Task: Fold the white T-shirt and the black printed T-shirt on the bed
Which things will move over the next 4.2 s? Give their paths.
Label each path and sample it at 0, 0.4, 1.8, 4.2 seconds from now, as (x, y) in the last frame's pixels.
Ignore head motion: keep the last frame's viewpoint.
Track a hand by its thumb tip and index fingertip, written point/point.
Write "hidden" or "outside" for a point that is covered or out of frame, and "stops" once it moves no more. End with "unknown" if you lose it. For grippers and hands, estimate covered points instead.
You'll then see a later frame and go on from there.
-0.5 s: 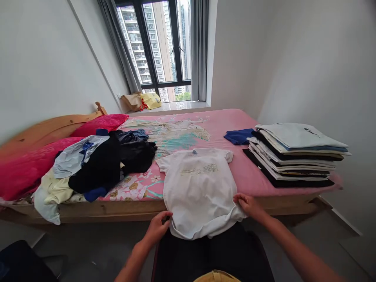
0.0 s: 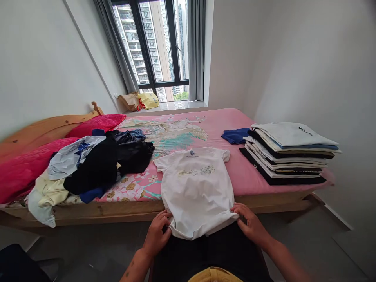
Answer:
white T-shirt with blue logo: (197, 192) (201, 192) hidden (192, 95)
left hand: (168, 228)/(171, 228) (163, 246)/(164, 240) unknown
right hand: (237, 217)/(233, 216) (255, 222)/(251, 215) unknown

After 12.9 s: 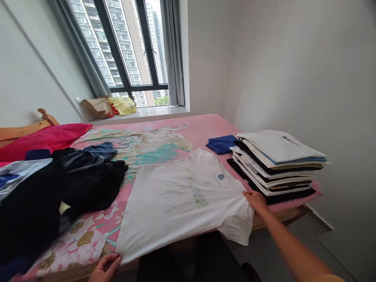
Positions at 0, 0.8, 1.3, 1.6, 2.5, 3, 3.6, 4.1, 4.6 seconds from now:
white T-shirt with blue logo: (185, 200) (181, 197) (182, 187) (181, 188) (186, 188) (186, 189) (184, 189) (182, 188) (182, 187)
left hand: (122, 257)/(117, 261) (145, 187)/(142, 182) (141, 168)/(141, 167) (142, 169)/(141, 168) stops
right hand: (245, 192)/(247, 197) (184, 201)/(181, 188) (185, 200)/(181, 185) (183, 194)/(179, 182) (209, 154)/(213, 156) (212, 156)/(215, 157) (202, 151)/(204, 151) (193, 157)/(190, 154) (185, 165)/(184, 162)

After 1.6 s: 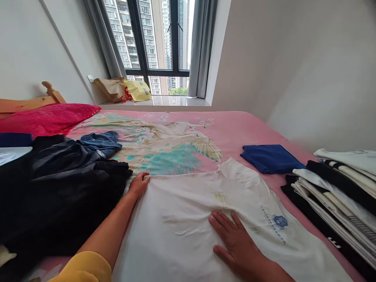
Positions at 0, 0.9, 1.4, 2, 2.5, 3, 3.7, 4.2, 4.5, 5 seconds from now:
white T-shirt with blue logo: (211, 227) (215, 222) (214, 222) (210, 221) (209, 220) (210, 221) (214, 243) (230, 260) (226, 263) (231, 271)
left hand: (150, 177)/(150, 174) (150, 176)/(148, 172) (150, 176)/(148, 173) (149, 177)/(147, 173) (149, 178)/(148, 175) (149, 178)/(148, 175) (150, 200)/(145, 191) outside/(125, 260) outside outside
right hand: (217, 246)/(210, 218) (253, 170)/(256, 174) (255, 174)/(258, 175) (238, 161)/(239, 161) (225, 170)/(221, 164) (216, 183)/(213, 177) (213, 193)/(211, 182) (234, 252)/(231, 223) outside outside

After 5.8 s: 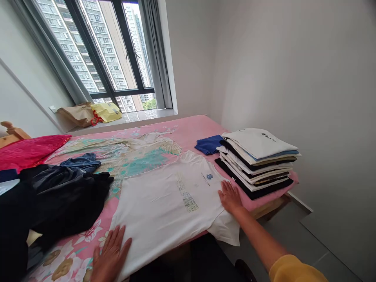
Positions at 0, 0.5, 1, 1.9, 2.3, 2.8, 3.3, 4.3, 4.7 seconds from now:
left hand: (131, 237)/(128, 225) (128, 223)/(123, 215) (130, 224)/(124, 216) (130, 224)/(123, 216) (132, 220)/(127, 213) (146, 214)/(141, 205) (167, 214)/(164, 202) outside/(108, 260) (105, 276)/(115, 258)
right hand: (217, 191)/(218, 183) (198, 186)/(198, 177) (200, 175)/(202, 169) (192, 193)/(193, 184) (207, 187)/(209, 179) (206, 190)/(208, 181) (188, 199)/(189, 188) (242, 215)/(230, 206) (239, 211)/(230, 204)

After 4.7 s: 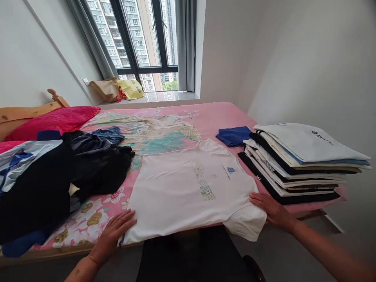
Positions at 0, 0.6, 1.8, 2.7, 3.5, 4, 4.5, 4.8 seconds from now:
white T-shirt with blue logo: (193, 188) (190, 178) (191, 176) (190, 174) (189, 174) (189, 173) (190, 171) (190, 170)
left hand: (126, 232)/(135, 220) (136, 204)/(134, 206) (137, 200)/(133, 197) (131, 190)/(129, 189) (136, 188)/(135, 190) (139, 188)/(136, 190) (145, 185)/(140, 182) (199, 180)/(198, 173)
right hand: (260, 210)/(251, 201) (248, 180)/(248, 185) (240, 178)/(244, 183) (242, 171)/(238, 169) (231, 171)/(229, 168) (229, 161)/(231, 164) (248, 179)/(253, 181) (251, 176)/(251, 178)

